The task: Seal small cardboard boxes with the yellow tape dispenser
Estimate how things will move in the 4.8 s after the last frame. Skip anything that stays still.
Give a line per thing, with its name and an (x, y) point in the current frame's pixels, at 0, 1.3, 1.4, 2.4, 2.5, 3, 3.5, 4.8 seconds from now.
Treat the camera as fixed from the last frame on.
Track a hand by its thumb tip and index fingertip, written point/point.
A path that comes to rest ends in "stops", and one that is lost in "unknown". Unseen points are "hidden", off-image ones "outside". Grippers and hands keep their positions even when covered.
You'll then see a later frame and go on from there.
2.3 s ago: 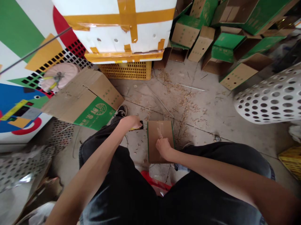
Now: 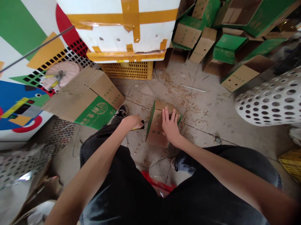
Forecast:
right hand: (160, 128)/(163, 110) (163, 120)/(163, 111) (164, 120)/(163, 111) (164, 119)/(163, 115) (164, 119)/(162, 114) (165, 120)/(163, 111) (165, 121)/(164, 109) (162, 121)/(163, 109)

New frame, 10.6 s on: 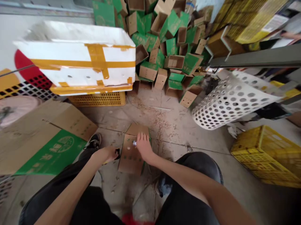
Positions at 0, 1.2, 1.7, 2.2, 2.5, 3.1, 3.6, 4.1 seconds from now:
yellow and black tape dispenser: hidden (112, 160) (113, 156) (101, 154) (105, 150) (111, 138) (114, 138) (122, 140)
right hand: (138, 143)/(139, 133) (139, 147)/(140, 140) (142, 141)/(142, 136) (140, 147)/(139, 138) (139, 152)/(137, 142) (135, 159)/(133, 149) (136, 153)/(135, 147) (137, 151)/(137, 143)

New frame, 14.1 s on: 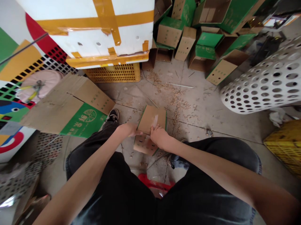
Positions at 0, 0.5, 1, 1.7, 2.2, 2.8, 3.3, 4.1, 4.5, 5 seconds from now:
left hand: (144, 134)/(136, 132) (146, 133)/(136, 131) (144, 134)/(137, 132) (142, 135)/(135, 132) (142, 136)/(135, 132) (140, 135)/(133, 133) (141, 134)/(134, 132) (139, 135)/(133, 132) (140, 134)/(133, 132) (145, 127)/(136, 128)
right hand: (157, 138)/(152, 126) (157, 137)/(152, 125) (156, 136)/(152, 126) (157, 139)/(151, 127) (158, 140)/(151, 128) (155, 139)/(150, 131) (155, 138)/(150, 127) (154, 138)/(149, 128) (156, 137)/(150, 132) (158, 132)/(153, 124)

